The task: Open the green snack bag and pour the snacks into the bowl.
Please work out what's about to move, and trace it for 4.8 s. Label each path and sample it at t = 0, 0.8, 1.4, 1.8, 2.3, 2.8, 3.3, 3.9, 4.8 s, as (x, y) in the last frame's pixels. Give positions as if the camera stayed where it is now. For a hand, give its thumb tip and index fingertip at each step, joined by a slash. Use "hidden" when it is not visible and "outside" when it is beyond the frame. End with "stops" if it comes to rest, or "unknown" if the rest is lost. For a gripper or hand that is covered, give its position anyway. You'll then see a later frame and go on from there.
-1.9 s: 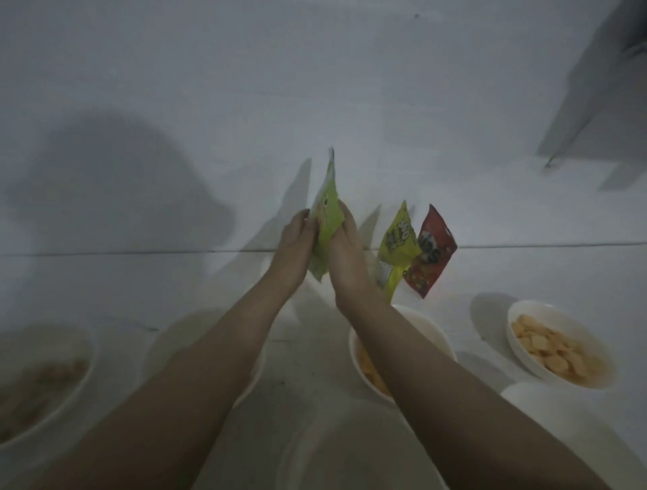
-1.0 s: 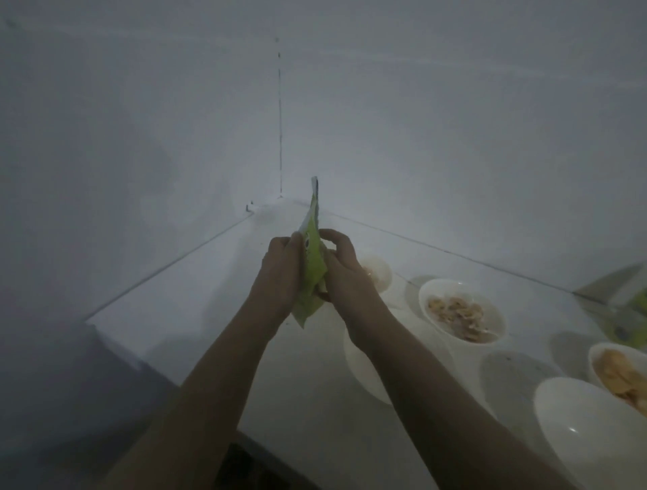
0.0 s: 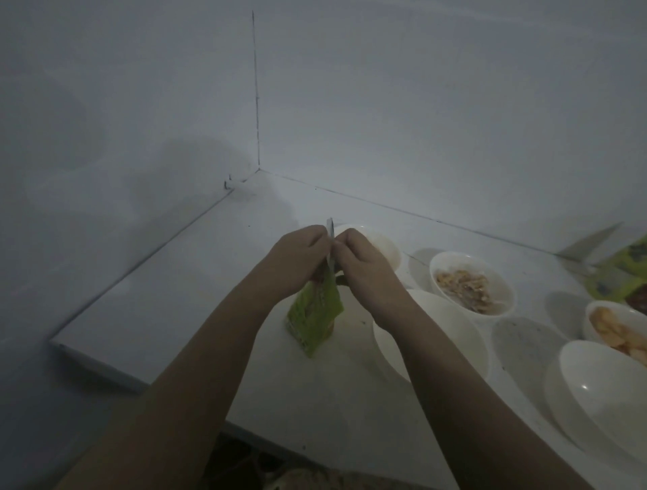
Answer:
green Deka snack bag: (317, 298) (322, 294) (324, 291) (329, 279) (335, 238) (349, 241) (391, 246) (407, 259) (388, 258)
left hand: (328, 234)/(323, 256) (331, 248)/(321, 266) (319, 249)/(317, 270) (312, 240)/(304, 261) (301, 232)/(304, 239) (308, 225)/(318, 238) (335, 205)/(346, 215) (352, 189)/(363, 206) (330, 188)/(345, 202)
right hand: (333, 241)/(332, 257) (329, 251)/(323, 269) (329, 252)/(333, 269) (344, 259)/(355, 278) (376, 238)/(383, 256) (390, 238)/(399, 254) (430, 279)/(428, 285) (477, 249)/(473, 261) (456, 268)/(456, 279)

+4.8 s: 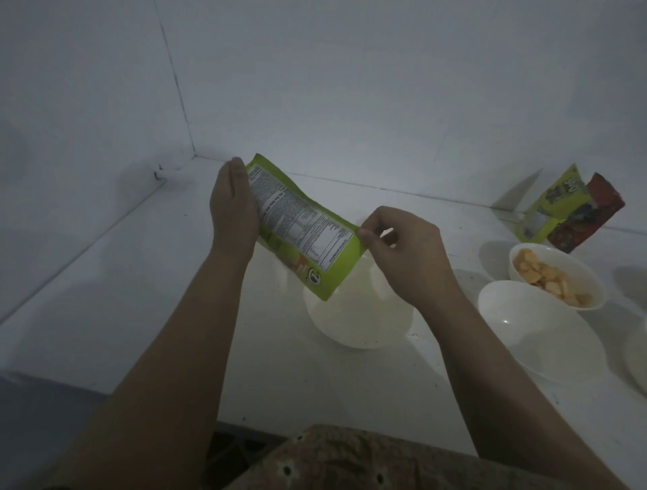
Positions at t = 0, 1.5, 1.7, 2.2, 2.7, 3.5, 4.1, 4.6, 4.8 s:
green Deka snack bag: (301, 225) (312, 222) (316, 221) (319, 223) (317, 225) (345, 251) (377, 251) stops
left hand: (236, 162)/(252, 174) (252, 156)/(264, 181) (256, 155)/(265, 180) (262, 152)/(269, 179) (260, 154)/(266, 182) (313, 170)/(310, 196) (355, 190)/(363, 200) (352, 186)/(348, 197) (360, 188)/(349, 198)
right hand: (364, 226)/(365, 237) (377, 227)/(374, 235) (378, 227)/(376, 238) (382, 231)/(380, 240) (378, 238)/(378, 248) (349, 178)/(342, 184) (434, 197)/(419, 211) (434, 224)/(411, 210) (410, 229)/(404, 219)

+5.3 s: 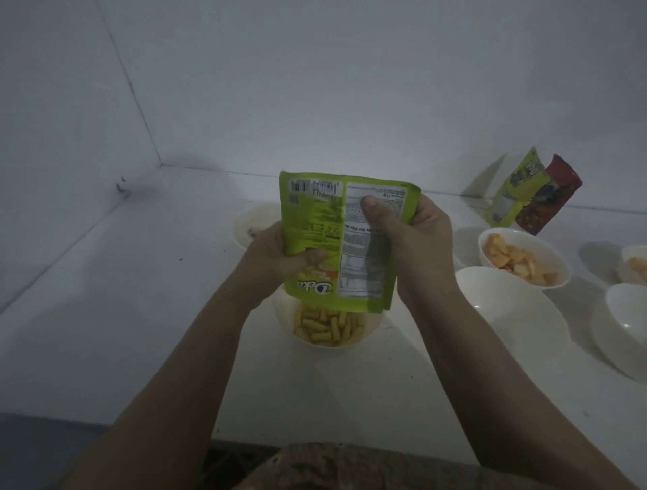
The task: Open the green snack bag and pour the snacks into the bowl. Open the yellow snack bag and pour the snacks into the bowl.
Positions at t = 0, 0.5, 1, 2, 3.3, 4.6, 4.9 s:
green Deka snack bag: (343, 240) (339, 236) (387, 199) outside outside hidden hidden
left hand: (327, 252)/(326, 227) (319, 193)/(321, 187) (336, 197)/(307, 177) outside outside (544, 185)/(545, 184) (504, 181)/(499, 186)
right hand: (368, 203)/(367, 199) (357, 212)/(358, 202) (395, 243)/(422, 224) unknown

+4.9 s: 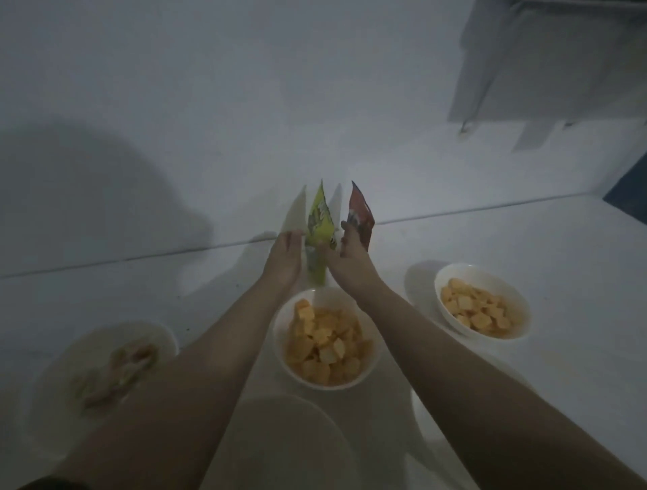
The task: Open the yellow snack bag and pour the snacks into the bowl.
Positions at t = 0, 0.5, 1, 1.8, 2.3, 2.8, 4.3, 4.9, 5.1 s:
yellow 360 Kuaci snack bag: (320, 231) (334, 207) (586, 251) outside outside outside outside outside outside
left hand: (295, 230)/(299, 232) (317, 202)/(314, 209) (576, 248)/(526, 237) outside outside outside outside outside outside
right hand: (310, 235)/(338, 219) (349, 193)/(340, 188) outside/(645, 222) outside outside outside outside outside outside

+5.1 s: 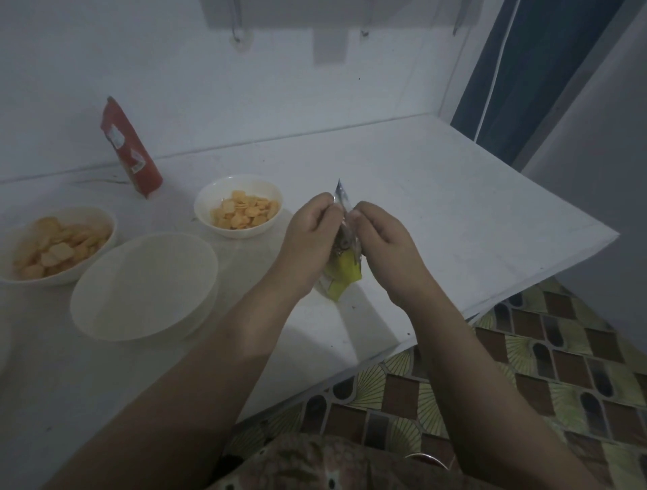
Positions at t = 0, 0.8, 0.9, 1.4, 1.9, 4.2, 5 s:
yellow 360 Kuaci snack bag: (343, 248) (347, 249) (347, 249) (346, 242) (349, 237) outside outside
left hand: (338, 210)/(330, 224) (350, 211)/(343, 229) (346, 211)/(338, 228) (340, 202)/(332, 223) (345, 203)/(339, 222) outside outside
right hand: (353, 216)/(360, 238) (355, 211)/(350, 226) (351, 205)/(349, 226) (355, 206)/(361, 224) (364, 209)/(373, 226) outside outside

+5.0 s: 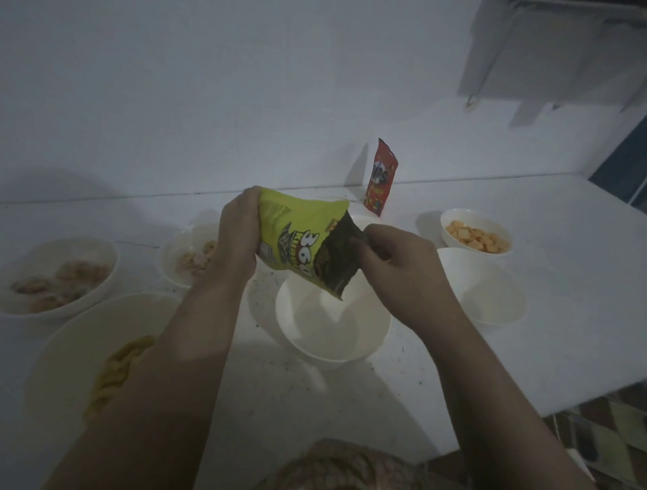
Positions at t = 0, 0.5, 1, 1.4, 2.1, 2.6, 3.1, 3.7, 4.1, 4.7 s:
yellow 360 Kuaci snack bag: (306, 238) (267, 240) (260, 244) (261, 245) (271, 248) (271, 247) (273, 251) (278, 247) (284, 251) (287, 249)
left hand: (261, 191)/(263, 208) (204, 173)/(202, 207) (192, 182)/(193, 216) (193, 183)/(193, 218) (206, 182)/(207, 216) (203, 180)/(205, 216) (211, 181)/(211, 216) (216, 178)/(214, 215) (229, 181)/(224, 217) (228, 180)/(222, 216)
right hand: (356, 237)/(356, 256) (331, 242)/(330, 245) (328, 247)/(324, 251) (326, 245)/(324, 248) (336, 251)/(337, 254) (340, 253)/(339, 258) (341, 257)/(338, 258) (347, 255)/(343, 259) (351, 266)/(348, 271) (353, 258)/(351, 262)

